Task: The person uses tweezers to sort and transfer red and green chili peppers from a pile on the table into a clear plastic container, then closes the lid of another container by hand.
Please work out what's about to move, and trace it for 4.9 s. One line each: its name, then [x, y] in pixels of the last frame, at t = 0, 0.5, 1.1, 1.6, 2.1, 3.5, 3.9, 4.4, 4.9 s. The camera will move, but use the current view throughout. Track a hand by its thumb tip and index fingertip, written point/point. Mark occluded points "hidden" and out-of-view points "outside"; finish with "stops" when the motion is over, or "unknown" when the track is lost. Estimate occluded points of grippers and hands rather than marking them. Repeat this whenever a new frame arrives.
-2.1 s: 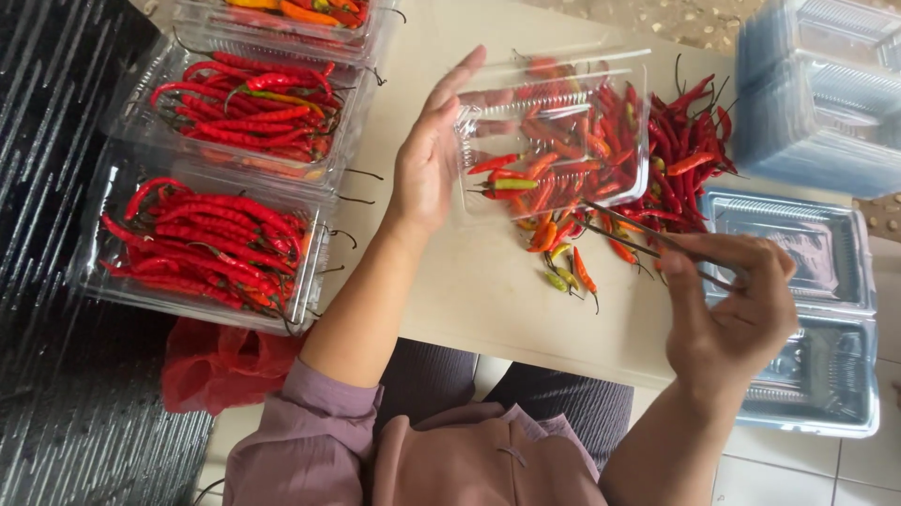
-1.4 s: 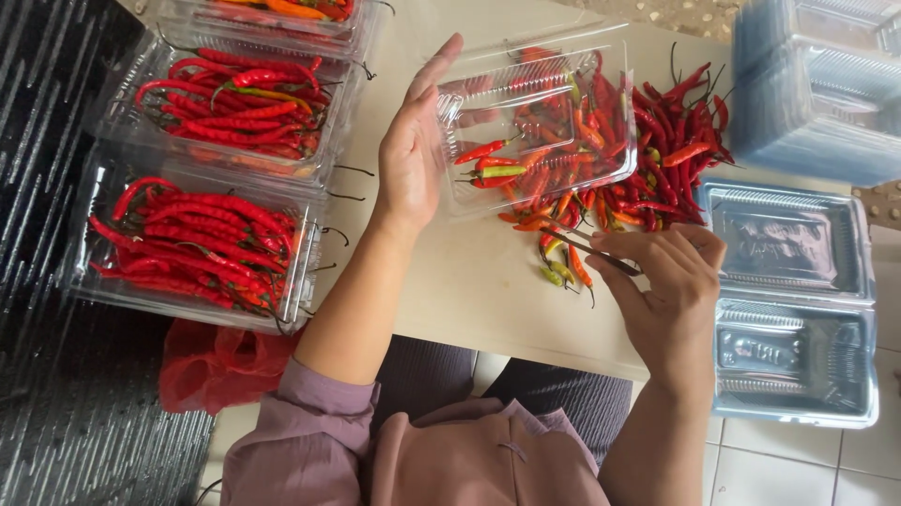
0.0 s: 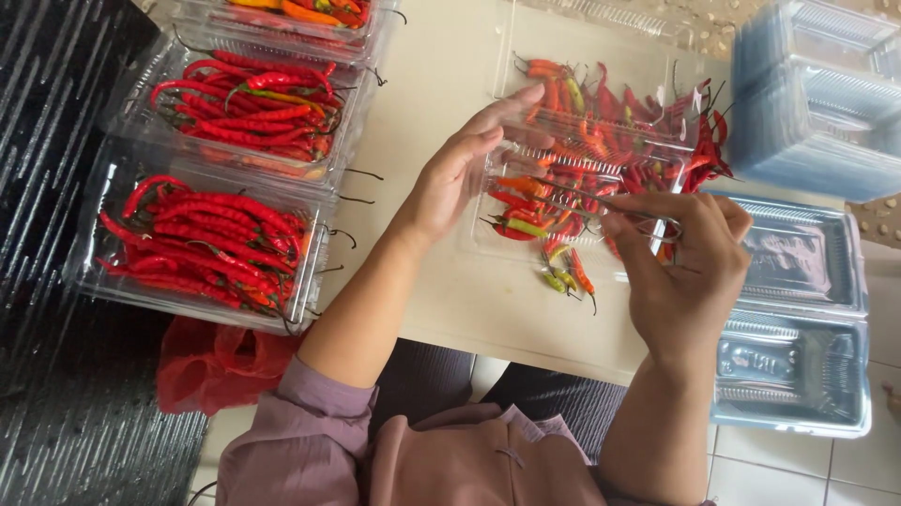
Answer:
clear plastic clamshell container: [584, 183] [585, 181] [570, 163] [550, 128] [551, 135] [580, 173] [550, 132] [552, 135] [566, 164]
metal tweezers: [608, 205] [619, 195] [657, 211] [618, 253] [599, 246] [622, 202] [633, 253] [598, 251] [654, 239]
curved orange chili: [524, 186] [526, 179] [516, 161] [499, 138] [500, 140] [523, 176] [501, 138] [502, 140] [515, 165]
small orange chili: hidden hidden hidden [543, 225] [549, 230] [526, 159] [492, 124] [493, 126] [512, 148]
left hand: [499, 134]/[540, 93] [497, 131]/[537, 91] [478, 114]/[513, 73] [443, 99]/[468, 51] [447, 102]/[470, 57] [494, 127]/[530, 89] [448, 102]/[470, 54] [449, 105]/[470, 57] [474, 114]/[508, 74]
right hand: [607, 211]/[620, 207] [632, 200]/[648, 199] [673, 215]/[695, 211] [616, 260]/[632, 251] [588, 250]/[596, 242] [641, 214]/[656, 210] [650, 255]/[664, 251] [591, 255]/[600, 249] [669, 245]/[695, 242]

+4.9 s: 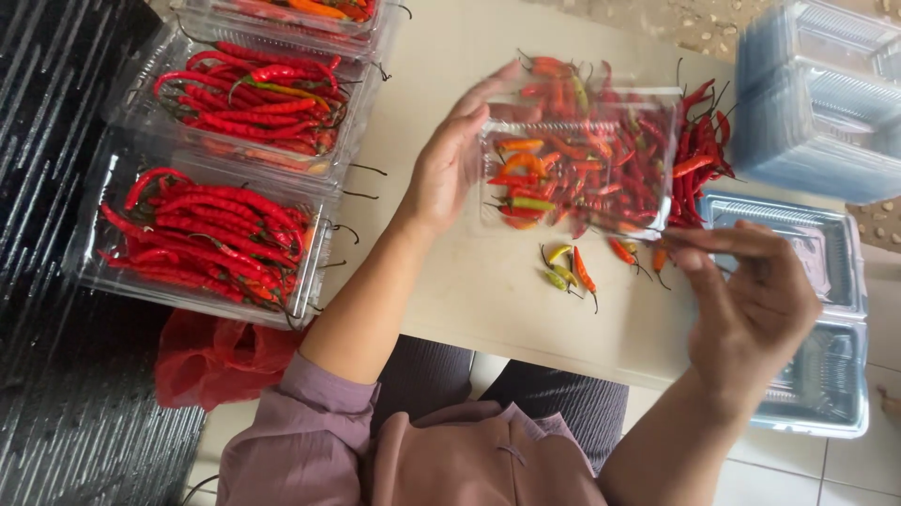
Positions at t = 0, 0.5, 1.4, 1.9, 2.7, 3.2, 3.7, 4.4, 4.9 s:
clear plastic clamshell container: [574, 162] [593, 170] [570, 134] [578, 159] [589, 170] [561, 129] [561, 129] [563, 133] [596, 183]
metal tweezers: [662, 238] [650, 199] [640, 271] [713, 258] [617, 226] [681, 271] [634, 269] [634, 270] [631, 199]
curved orange chili: [522, 162] [535, 177] [516, 140] [526, 161] [519, 146] [515, 136] [516, 136] [519, 139] hidden
small orange chili: [520, 145] [537, 163] [510, 126] [523, 147] [512, 133] [505, 124] [505, 124] [507, 128] hidden
small red chili: [579, 221] [542, 153] [512, 115] [528, 136] [538, 151] [506, 112] [506, 113] [511, 117] [557, 160]
orange-red chili: [583, 270] [583, 270] [587, 266] [612, 222] [524, 182] [495, 143] [495, 143] [499, 146] [528, 194]
pale green chili: [565, 273] [565, 273] [565, 273] [565, 273] [565, 273] [565, 273] [566, 256] [566, 260] [544, 168]
left hand: [483, 110]/[517, 70] [507, 128]/[539, 84] [463, 96]/[485, 51] [484, 111]/[514, 71] [502, 124]/[536, 82] [461, 95]/[479, 49] [460, 95]/[477, 48] [465, 96]/[482, 51] [517, 135]/[553, 96]
right hand: [677, 243]/[703, 241] [668, 213]/[696, 208] [636, 274]/[648, 270] [735, 257]/[755, 255] [623, 233]/[650, 224] [690, 273]/[708, 261] [640, 277]/[653, 268] [644, 282]/[659, 268] [643, 198]/[665, 195]

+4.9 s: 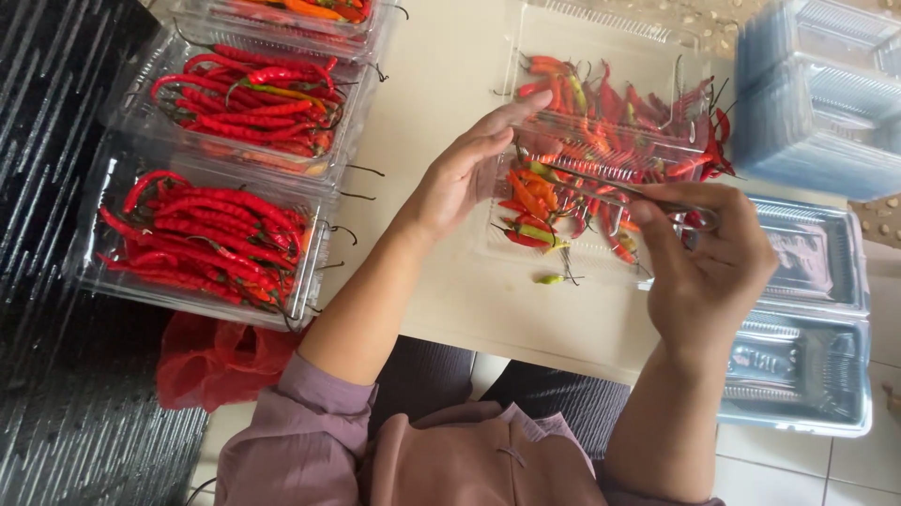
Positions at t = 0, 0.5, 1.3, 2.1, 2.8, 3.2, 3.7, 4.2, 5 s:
clear plastic clamshell container: [591, 183] [587, 168] [565, 134] [590, 172] [565, 134] [568, 133] [565, 131] [561, 127] [558, 120]
metal tweezers: [626, 198] [654, 211] [614, 281] [619, 209] [625, 270] [622, 266] [655, 258] [808, 180] [648, 204]
small red chili: [552, 160] [535, 147] [508, 118] [540, 155] [509, 121] [511, 120] [508, 120] [502, 115] [497, 112]
orange-red chili: [524, 194] [520, 176] [501, 150] hidden hidden hidden hidden hidden hidden
pale green chili: [539, 169] [526, 158] [502, 131] [534, 167] [503, 134] [504, 134] [501, 133] [498, 130] [493, 126]
short green chili: [549, 280] [549, 280] [553, 276] [518, 185] [494, 167] [495, 167] [491, 167] [490, 165] [487, 161]
small yellow chili: [556, 248] [556, 248] [556, 248] [556, 248] [556, 248] [567, 244] [579, 254] stops
left hand: [511, 136]/[548, 96] [494, 118]/[528, 80] [458, 96]/[484, 58] [504, 127]/[536, 86] [460, 98]/[484, 57] [460, 98]/[485, 58] [456, 96]/[481, 55] [452, 95]/[475, 52] [447, 93]/[468, 51]
right hand: [638, 197]/[660, 194] [675, 211]/[700, 210] [618, 287]/[623, 279] [631, 219]/[653, 211] [630, 272]/[640, 274] [626, 266]/[636, 269] [669, 254]/[679, 255] [826, 183]/[842, 183] [628, 196]/[639, 188]

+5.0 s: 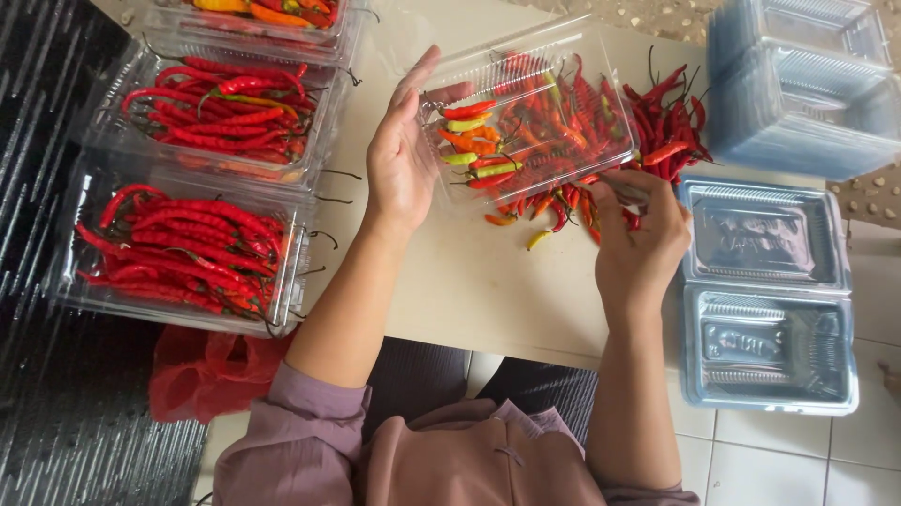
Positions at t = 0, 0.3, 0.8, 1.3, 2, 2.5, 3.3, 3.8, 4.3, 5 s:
clear plastic clamshell container: [527, 115] [528, 113] [530, 114] [529, 115] [529, 117] [528, 116] [527, 112] [516, 111] [541, 149] [546, 157]
metal tweezers: [619, 194] [612, 221] [619, 221] [602, 225] [585, 220] [587, 220] [628, 226] [654, 234] [647, 224] [623, 227]
small red chili: [466, 110] [466, 109] [470, 110] [470, 110] [470, 111] [468, 111] [467, 108] [459, 105] [491, 135] [496, 139]
pale green chili: [465, 124] [465, 123] [467, 124] [467, 124] [468, 126] [466, 125] [465, 121] [458, 119] [485, 147] [489, 153]
short green chili: [459, 159] [459, 159] [460, 160] [461, 159] [462, 161] [460, 161] [460, 157] [453, 155] [469, 181] [472, 186]
left hand: [413, 93]/[434, 51] [412, 93]/[433, 51] [414, 94]/[437, 51] [414, 94]/[435, 52] [416, 93]/[438, 53] [414, 95]/[436, 53] [413, 93]/[433, 51] [407, 92]/[424, 52] [445, 111]/[476, 76] [449, 117]/[480, 84]
right hand: [599, 187]/[610, 178] [620, 226]/[628, 219] [607, 225]/[613, 216] [579, 222]/[588, 216] [584, 222]/[591, 224] [594, 222]/[604, 219] [635, 220]/[648, 225] [679, 231]/[684, 234] [669, 223]/[678, 228] [645, 229]/[655, 226]

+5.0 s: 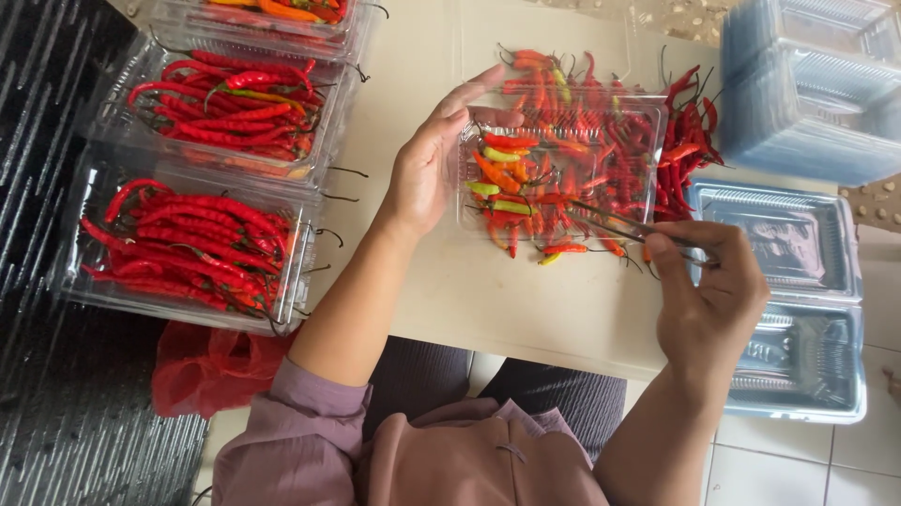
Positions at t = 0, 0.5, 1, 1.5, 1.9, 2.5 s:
clear plastic clamshell container: [559, 160] [540, 125] [540, 124] [541, 124] [537, 124] [558, 172]
metal tweezers: [636, 232] [707, 243] [613, 236] [610, 229] [660, 250] [661, 243]
small red chili: [508, 141] [485, 115] [484, 115] [483, 114] [481, 114] [510, 151]
pale green chili: [501, 155] [481, 129] [480, 129] [479, 128] [477, 128] [501, 163]
short green chili: [483, 188] [472, 166] [471, 166] [471, 165] [469, 165] [480, 196]
left hand: [461, 118]/[494, 84] [432, 98]/[456, 58] [432, 96]/[457, 56] [431, 96]/[454, 53] [429, 96]/[453, 52] [469, 121]/[507, 92]
right hand: [658, 235]/[669, 232] [744, 248]/[763, 251] [598, 235]/[622, 226] [605, 230]/[618, 224] [680, 245]/[695, 249] [675, 247]/[693, 244]

